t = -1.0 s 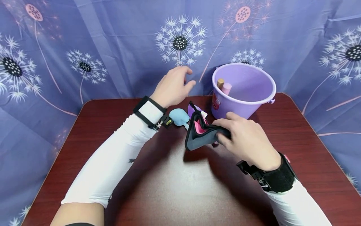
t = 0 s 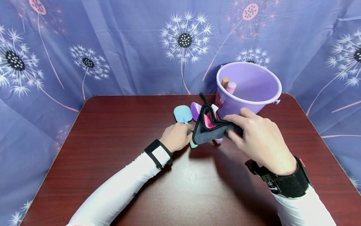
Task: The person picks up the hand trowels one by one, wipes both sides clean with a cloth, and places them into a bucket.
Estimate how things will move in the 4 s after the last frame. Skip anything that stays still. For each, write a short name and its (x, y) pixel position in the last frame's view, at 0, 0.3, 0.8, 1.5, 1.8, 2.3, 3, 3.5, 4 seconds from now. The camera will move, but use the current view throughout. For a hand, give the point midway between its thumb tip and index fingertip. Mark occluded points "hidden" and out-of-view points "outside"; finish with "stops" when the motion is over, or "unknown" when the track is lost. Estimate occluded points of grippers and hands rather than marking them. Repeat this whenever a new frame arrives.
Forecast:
gray and pink cloth: (211, 126) (210, 126) (209, 127) (205, 126) (202, 122) (194, 116) (193, 121) (196, 119) (202, 114)
light blue hand trowel: (187, 124) (182, 125) (176, 126) (162, 121) (155, 115) (148, 113) (146, 118) (152, 117) (161, 113)
left hand: (195, 134) (191, 134) (176, 135) (162, 128) (157, 121) (158, 118) (169, 124) (170, 125) (167, 123)
right hand: (230, 125) (228, 125) (227, 126) (222, 125) (218, 122) (216, 114) (207, 118) (210, 115) (219, 112)

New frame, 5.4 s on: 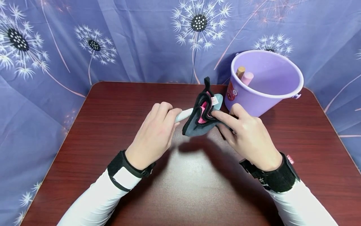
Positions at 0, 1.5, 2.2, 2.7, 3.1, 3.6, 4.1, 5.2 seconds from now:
gray and pink cloth: (204, 115) (216, 108) (217, 107) (208, 114) (205, 117) (206, 118) (215, 112) (210, 112)
right hand: (218, 119) (235, 106) (235, 108) (223, 115) (219, 117) (221, 115) (233, 107) (225, 113)

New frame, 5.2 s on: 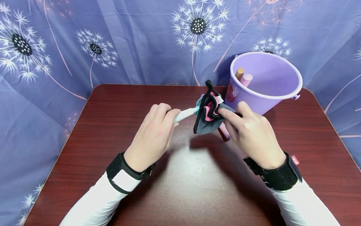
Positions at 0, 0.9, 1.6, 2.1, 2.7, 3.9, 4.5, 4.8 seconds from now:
gray and pink cloth: (210, 113) (206, 117) (203, 123) (209, 122) (215, 117) (217, 114) (209, 119) (208, 120)
light blue hand trowel: (191, 112) (188, 115) (186, 123) (190, 123) (195, 118) (194, 115) (195, 118) (193, 118)
left hand: (180, 116) (183, 119) (186, 122) (188, 124) (185, 122) stops
right hand: (224, 114) (220, 120) (217, 122) (228, 117) (230, 111) (234, 114) (225, 119) (223, 120)

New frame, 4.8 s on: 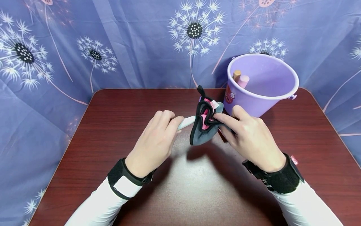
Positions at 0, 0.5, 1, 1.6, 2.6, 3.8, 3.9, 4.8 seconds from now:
gray and pink cloth: (205, 121) (202, 124) (199, 126) (211, 116) (218, 102) (203, 119) (202, 120) (216, 109)
light blue hand trowel: (191, 120) (186, 122) (181, 125) (188, 114) (172, 102) (184, 120) (183, 121) (189, 117)
left hand: (184, 123) (184, 123) (182, 124) (176, 119) (163, 111) (179, 126) stops
right hand: (220, 121) (216, 124) (215, 124) (227, 111) (238, 104) (219, 119) (219, 119) (235, 107)

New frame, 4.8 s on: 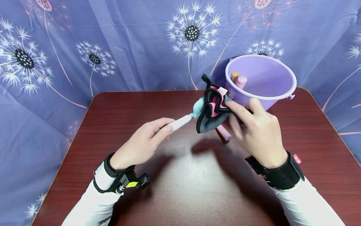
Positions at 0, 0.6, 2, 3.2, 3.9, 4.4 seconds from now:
gray and pink cloth: (213, 110) (217, 106) (200, 120) (217, 108) (208, 116) (202, 122)
left hand: (178, 128) (176, 127) (171, 128) (169, 130) (171, 132) (176, 133)
right hand: (233, 108) (236, 107) (215, 121) (235, 108) (223, 117) (218, 122)

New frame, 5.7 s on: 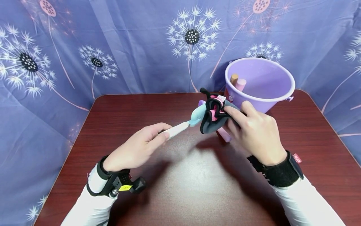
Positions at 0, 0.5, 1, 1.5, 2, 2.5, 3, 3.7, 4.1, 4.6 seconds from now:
gray and pink cloth: (215, 114) (216, 113) (208, 121) (202, 125) (200, 127) (207, 121) (211, 117) (209, 121) (205, 127) (201, 134)
light blue hand trowel: (184, 126) (184, 125) (186, 126) (185, 128) (184, 127) (176, 123) (166, 123) (167, 110) (192, 84) (237, 61)
left hand: (174, 136) (172, 137) (176, 137) (177, 138) (174, 136) (163, 132) (151, 130) (150, 114) (173, 88) (221, 62)
right hand: (232, 113) (232, 112) (223, 119) (217, 124) (216, 125) (222, 120) (227, 117) (225, 121) (222, 126) (214, 135)

